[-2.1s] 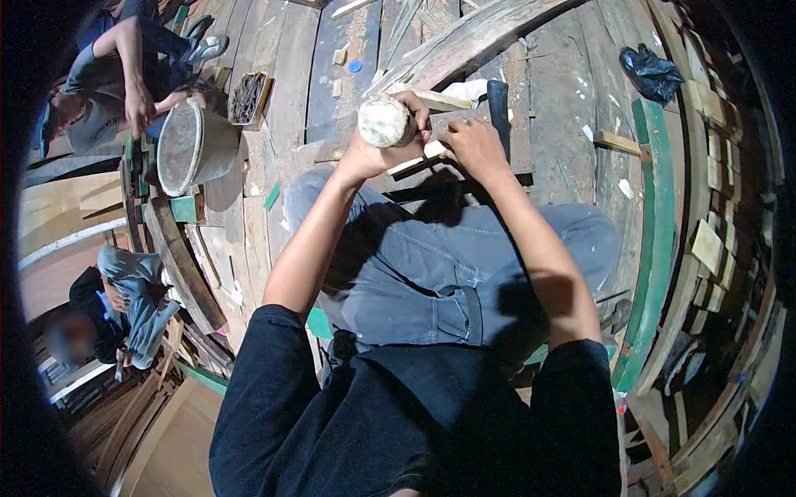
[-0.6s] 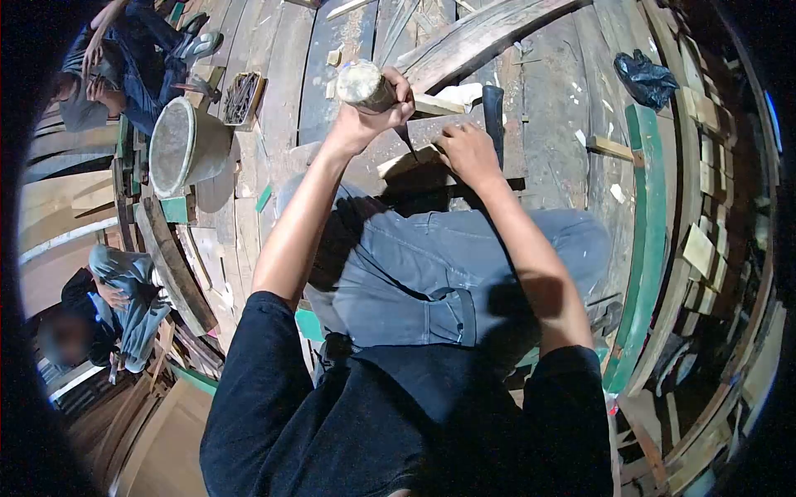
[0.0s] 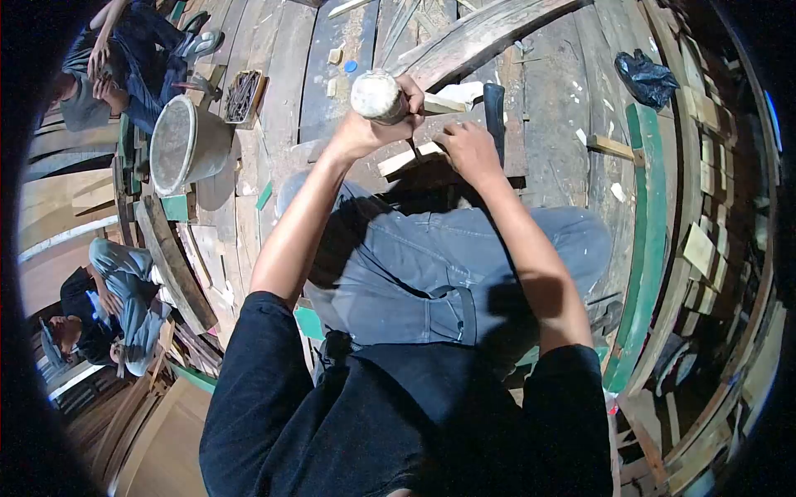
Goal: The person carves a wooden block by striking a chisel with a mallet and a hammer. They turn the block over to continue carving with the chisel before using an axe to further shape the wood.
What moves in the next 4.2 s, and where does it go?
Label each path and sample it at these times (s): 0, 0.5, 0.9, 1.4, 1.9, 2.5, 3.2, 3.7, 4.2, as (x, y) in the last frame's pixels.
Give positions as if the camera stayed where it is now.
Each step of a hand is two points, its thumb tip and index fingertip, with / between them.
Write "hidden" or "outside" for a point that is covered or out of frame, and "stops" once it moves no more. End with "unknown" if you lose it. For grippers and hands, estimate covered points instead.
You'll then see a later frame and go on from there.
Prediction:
black claw hammer: (496, 127) (496, 127) (496, 127) (548, 168) (713, 93) hidden (363, 121) (357, 114) (359, 138)
right hand: (449, 150)/(440, 138) (448, 143)/(442, 141) (469, 160)/(468, 155) (554, 171)/(549, 162) (668, 167)/(679, 142) unknown

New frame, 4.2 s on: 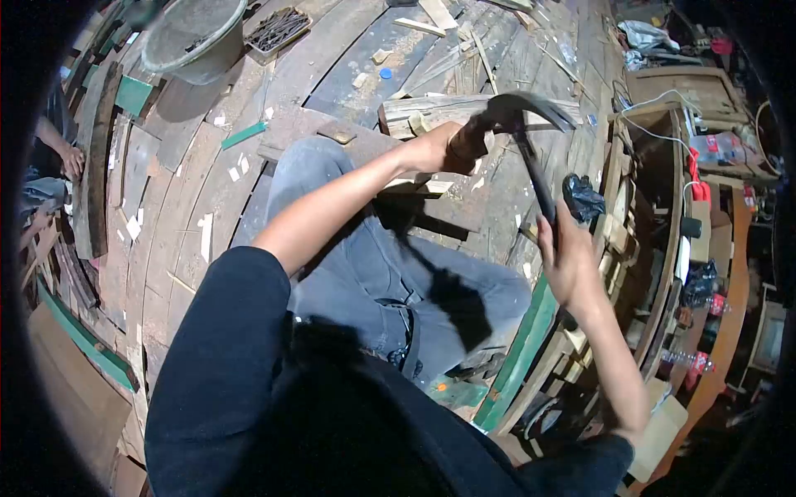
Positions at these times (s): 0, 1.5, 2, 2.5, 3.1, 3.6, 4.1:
wooden-handled chisel: (456, 153) (464, 167) (462, 167) (421, 116) (420, 163) (418, 190) (412, 188)
black claw hammer: (537, 180) (552, 209) (547, 214) (496, 257) (476, 255) stops
small pale wooden block: (418, 188) (418, 188) (418, 188) (422, 170) (466, 205) (432, 202) (451, 214)
left hand: (469, 177)/(474, 157) (472, 189)/(484, 168) (471, 192)/(483, 169) (447, 133)/(442, 121) (435, 170)/(407, 143) (428, 191)/(395, 158) (366, 154)/(341, 144)
right hand: (544, 223)/(552, 212) (568, 247)/(581, 242) (546, 260)/(557, 239) (493, 252)/(492, 260) (486, 208)/(500, 188) (475, 210)/(471, 197) (492, 235)/(465, 209)

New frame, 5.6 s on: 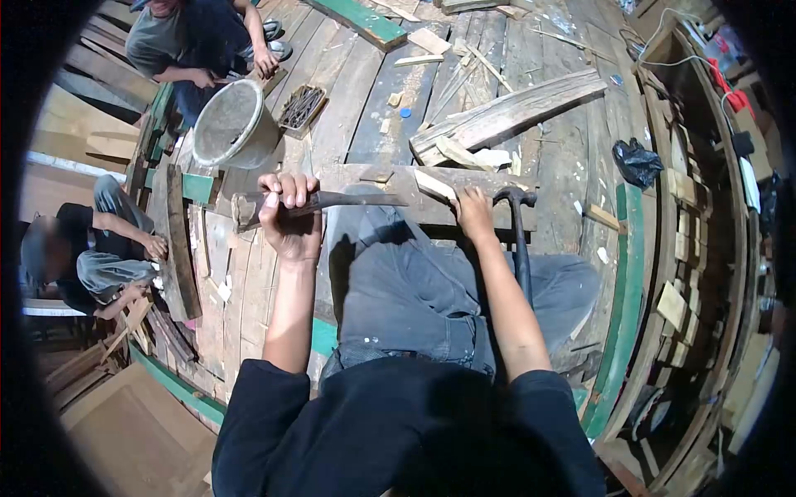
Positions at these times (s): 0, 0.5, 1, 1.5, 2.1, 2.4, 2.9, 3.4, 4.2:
wooden-handled chisel: (313, 200) (372, 172) (421, 156) (470, 169) (544, 205) (530, 184) (477, 151) stops
small pale wooden block: (437, 188) (445, 191) (440, 198) (448, 211) (456, 194) (451, 188) (438, 185) (438, 185) (445, 187)
left hand: (271, 197)/(275, 191) (375, 160)/(363, 152) (446, 162)/(439, 144) (481, 196)/(488, 161) (434, 180)/(435, 179) (429, 182)/(432, 180) (404, 132)/(406, 125) (420, 165)/(422, 148) (420, 197)/(422, 186)
right hand: (452, 204)/(457, 189) (449, 208)/(463, 202) (440, 212)/(457, 205) (451, 201)/(462, 178) (528, 204)/(533, 199) (519, 179)/(516, 180) (461, 145)/(461, 145) (466, 145)/(467, 150) (465, 143)/(466, 154)

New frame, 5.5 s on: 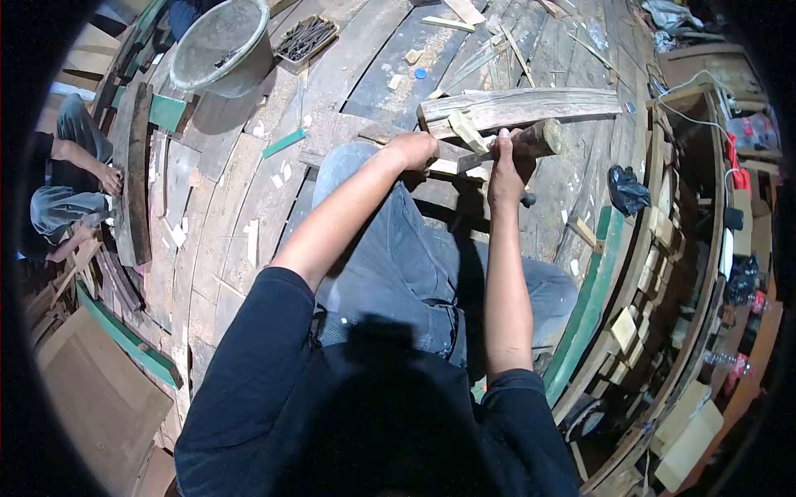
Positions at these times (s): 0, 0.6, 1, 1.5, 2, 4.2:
wooden-handled chisel: (512, 145) (508, 141) (518, 138) (512, 128) (524, 146) (508, 156)
black claw hammer: (526, 201) (526, 201) (526, 201) (526, 201) (521, 244) (592, 230)
left hand: (422, 169)/(423, 156) (437, 173)/(446, 150) (532, 173)/(543, 119) (530, 147)/(534, 131) (536, 168)/(543, 147) (527, 179)/(534, 155)
right hand: (503, 134)/(502, 139) (491, 134)/(489, 143) (485, 145)/(488, 140) (482, 142)/(489, 130) (510, 243)/(517, 235) (580, 272)/(590, 259)

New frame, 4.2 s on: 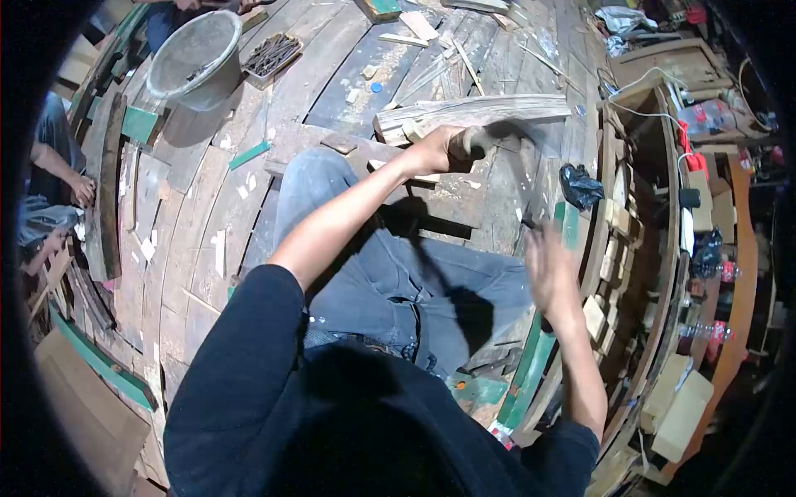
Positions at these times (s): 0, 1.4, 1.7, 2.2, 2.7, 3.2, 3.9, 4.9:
wooden-handled chisel: (455, 149) (449, 150) (452, 153) (451, 161) (444, 167) (438, 131) (470, 125) (456, 258)
black claw hammer: (535, 199) (728, 297) (575, 177) (552, 199) (533, 223) (525, 239) (492, 243) (492, 243)
small pale wooden block: (410, 174) (410, 174) (410, 174) (410, 174) (410, 174) (408, 166) (429, 165) (446, 214)
left hand: (474, 168)/(479, 146) (463, 170)/(476, 141) (467, 168)/(468, 152) (463, 178)/(470, 159) (458, 181)/(469, 158) (455, 148)/(452, 138) (488, 145)/(486, 125) (492, 241)/(487, 231)
right hand: (530, 240)/(538, 229) (724, 288)/(702, 267) (573, 225)/(585, 208) (548, 240)/(553, 234) (521, 241)/(518, 238) (514, 238)/(507, 247) (439, 193)/(462, 162) (463, 227)/(471, 203)

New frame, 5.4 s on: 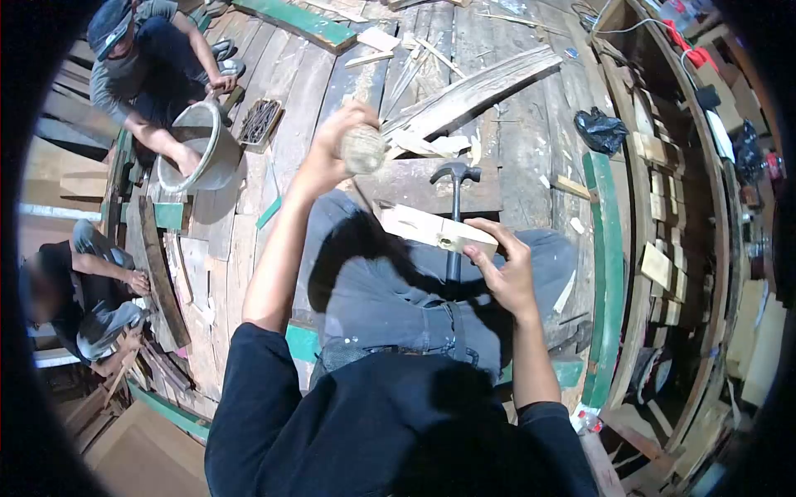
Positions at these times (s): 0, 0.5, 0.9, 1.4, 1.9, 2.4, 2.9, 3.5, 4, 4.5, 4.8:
wooden-handled chisel: (359, 159) (381, 180) (385, 181) (385, 181) (385, 181) (385, 181) (385, 181) (376, 174) (364, 153) (353, 157) (430, 180)
black claw hammer: (455, 217) (455, 217) (455, 217) (455, 217) (455, 217) (455, 217) (455, 217) (439, 210) (454, 230) (464, 229) (469, 233)
small pale wooden block: (438, 231) (475, 222) (465, 223) (447, 235) (442, 234) (436, 211) (415, 183) stops
left hand: (376, 154)/(378, 127) (390, 195)/(401, 185) (412, 178)/(424, 170) (424, 231)/(420, 222) (418, 214)/(418, 229) (408, 206)/(412, 194) (410, 167)/(412, 145) (388, 190)/(404, 184) (362, 152)/(362, 129) (318, 103)/(321, 110) (404, 137)/(397, 131)
right hand: (466, 251)/(472, 225) (512, 242)/(508, 230) (504, 241)/(500, 228) (510, 229)/(489, 234) (498, 228)/(482, 229) (470, 229)/(481, 210) (415, 210)/(436, 190) (446, 218)/(460, 204) stops

